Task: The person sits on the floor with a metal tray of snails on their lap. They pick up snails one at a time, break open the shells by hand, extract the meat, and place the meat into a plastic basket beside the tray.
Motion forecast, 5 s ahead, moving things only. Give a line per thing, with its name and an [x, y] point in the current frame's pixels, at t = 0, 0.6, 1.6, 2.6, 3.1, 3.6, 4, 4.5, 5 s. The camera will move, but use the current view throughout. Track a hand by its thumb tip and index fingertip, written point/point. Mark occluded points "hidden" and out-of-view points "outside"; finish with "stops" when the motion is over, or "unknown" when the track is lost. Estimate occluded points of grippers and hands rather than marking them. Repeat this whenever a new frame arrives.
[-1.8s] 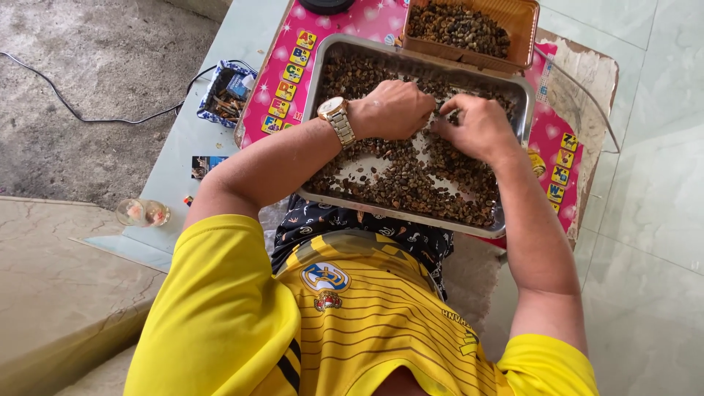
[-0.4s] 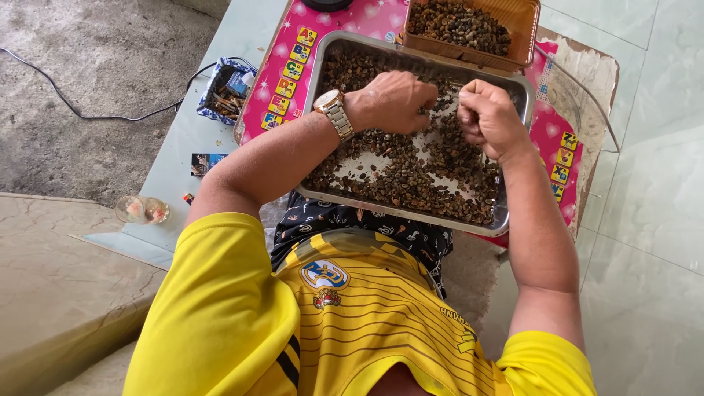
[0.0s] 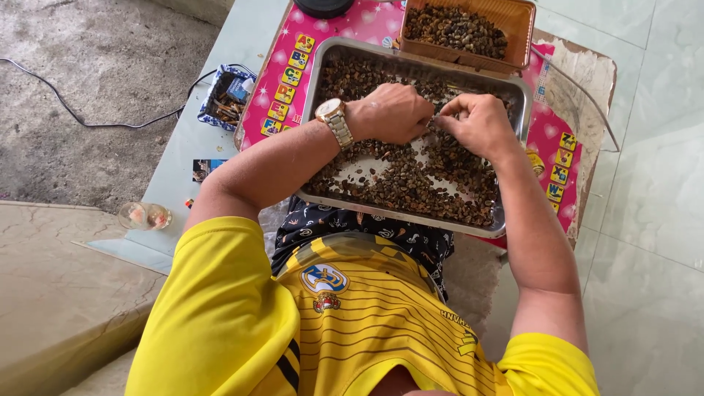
left hand: [420, 129]/[412, 128] [433, 122]/[431, 131] [383, 128]/[379, 141] [419, 110]/[421, 100] [424, 99]/[413, 111] [422, 113]/[422, 110] [422, 121]/[414, 119] [422, 123]/[416, 119] [437, 92]/[408, 97]
right hand: [440, 127]/[442, 120] [441, 129]/[439, 130] [431, 146]/[452, 152] [435, 124]/[438, 115] [433, 126]/[438, 124] [453, 117]/[457, 124] [454, 118]/[453, 121] [432, 142]/[431, 129] [459, 117]/[457, 115]

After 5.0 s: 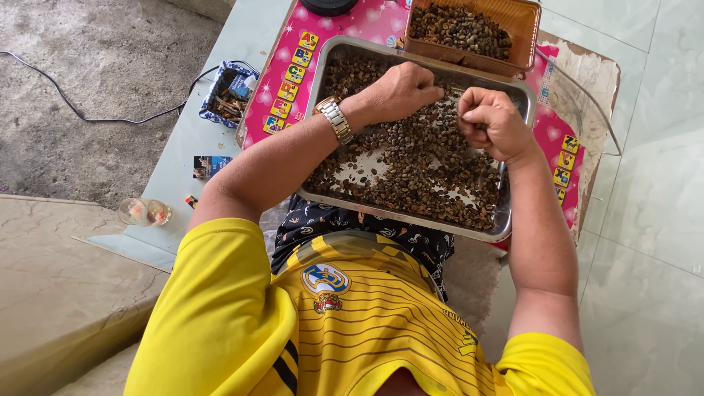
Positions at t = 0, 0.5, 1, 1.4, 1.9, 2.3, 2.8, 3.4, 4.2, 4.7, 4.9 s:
handful of small brown snails: [480, 124] [479, 122] [479, 120] [480, 119] [483, 118] [484, 117] [487, 116] [491, 114] hidden hidden hidden
left hand: [443, 92]/[414, 97] [423, 119]/[423, 120] [439, 90]/[418, 98] [438, 96]/[416, 101] [422, 128]/[424, 124] [431, 103]/[431, 108] [434, 105]/[424, 113] [433, 129]/[423, 127] [452, 91]/[417, 102] [430, 92]/[423, 97] [447, 69]/[431, 87]
right hand: [465, 119]/[463, 116] [436, 142]/[436, 124] [467, 114]/[465, 116] [443, 117]/[445, 117] [435, 137]/[435, 127] [469, 108]/[466, 110] [435, 138]/[437, 128] [488, 106]/[486, 104] [449, 99]/[454, 138] [466, 93]/[452, 79] [473, 80]/[462, 75]

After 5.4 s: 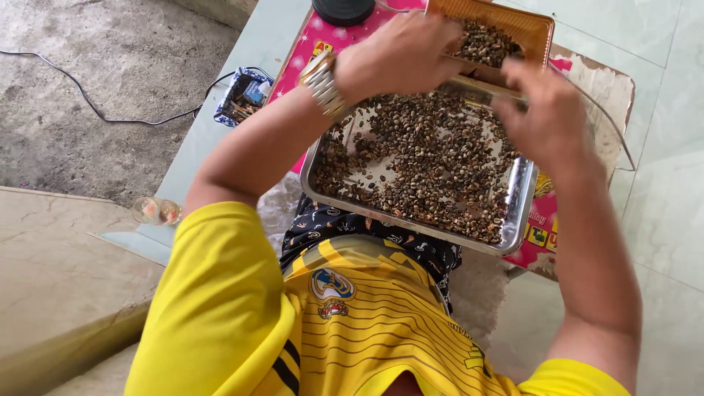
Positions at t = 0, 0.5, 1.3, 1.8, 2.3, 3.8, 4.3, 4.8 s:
left hand: [447, 64]/[436, 70] [426, 132]/[426, 125] [456, 87]/[452, 103] [441, 89]/[428, 106] [437, 106]/[437, 104] [433, 125]/[431, 122] [440, 101]/[436, 108] [432, 112]/[428, 114]
right hand: [495, 106]/[503, 71] [444, 146]/[447, 128] [467, 107]/[454, 105] [443, 130]/[446, 127] [469, 110]/[464, 107] [441, 131]/[443, 122] [459, 110]/[457, 118] [441, 129]/[442, 124]

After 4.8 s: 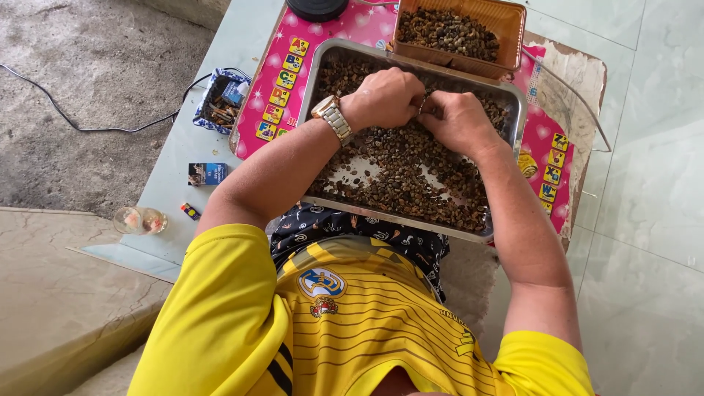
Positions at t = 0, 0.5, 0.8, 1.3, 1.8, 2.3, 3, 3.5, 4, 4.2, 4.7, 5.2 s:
left hand: [413, 103]/[409, 106] [412, 103]/[415, 94] [408, 105]/[408, 105] [417, 122]/[414, 116] [414, 126]/[410, 121] [420, 95]/[411, 101] [411, 89]/[419, 89] [409, 111]/[410, 114] [408, 119]/[407, 112] [410, 110]/[403, 112] [440, 81]/[438, 87] [436, 79]/[417, 93]
right hand: [423, 120]/[423, 115] [424, 112]/[428, 94] [421, 120]/[422, 113] [447, 102]/[438, 100] [424, 130]/[419, 121] [447, 101]/[449, 101] [414, 118]/[421, 119] [440, 99]/[432, 96] [415, 130]/[415, 114] [416, 128]/[415, 117] [434, 97]/[432, 99] [410, 121]/[417, 116]

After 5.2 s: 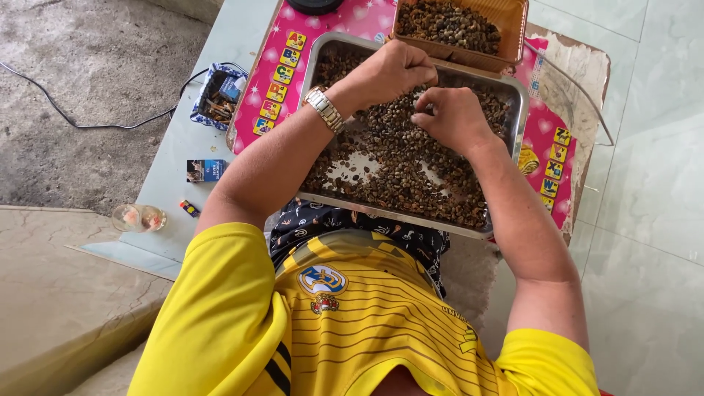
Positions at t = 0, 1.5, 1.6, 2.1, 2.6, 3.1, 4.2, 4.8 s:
left hand: [436, 73]/[416, 88] [418, 88]/[415, 98] [411, 96]/[410, 102] [410, 109]/[410, 111] [406, 80]/[413, 91] [407, 105]/[404, 107] [405, 103]/[404, 101] [413, 86]/[411, 95]
right hand: [410, 117]/[416, 111] [414, 121]/[423, 123] [418, 117]/[426, 118] [418, 118]/[421, 105] [455, 80]/[456, 87] [417, 123]/[417, 112] [413, 123]/[414, 110] [445, 105]/[442, 100]

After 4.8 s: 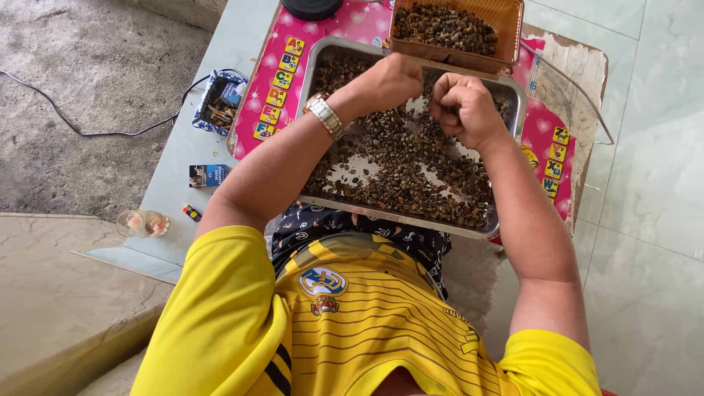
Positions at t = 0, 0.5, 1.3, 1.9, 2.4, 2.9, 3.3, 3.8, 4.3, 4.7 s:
left hand: [411, 88]/[409, 96] [407, 115]/[405, 108] [404, 109]/[396, 116] [405, 98]/[397, 102] [418, 97]/[407, 106] [489, 35]/[475, 34] [520, 51]/[514, 50] [395, 129]/[395, 114] [406, 99]/[400, 110] [428, 98]/[431, 103]
right hand: [443, 106]/[440, 101] [424, 121]/[425, 110] [421, 113]/[422, 109] [413, 121]/[420, 120] [447, 68]/[446, 84] [340, 89]/[355, 103] [227, 203]/[240, 203] [419, 152]/[429, 136] [423, 120]/[420, 122] [459, 80]/[453, 86]

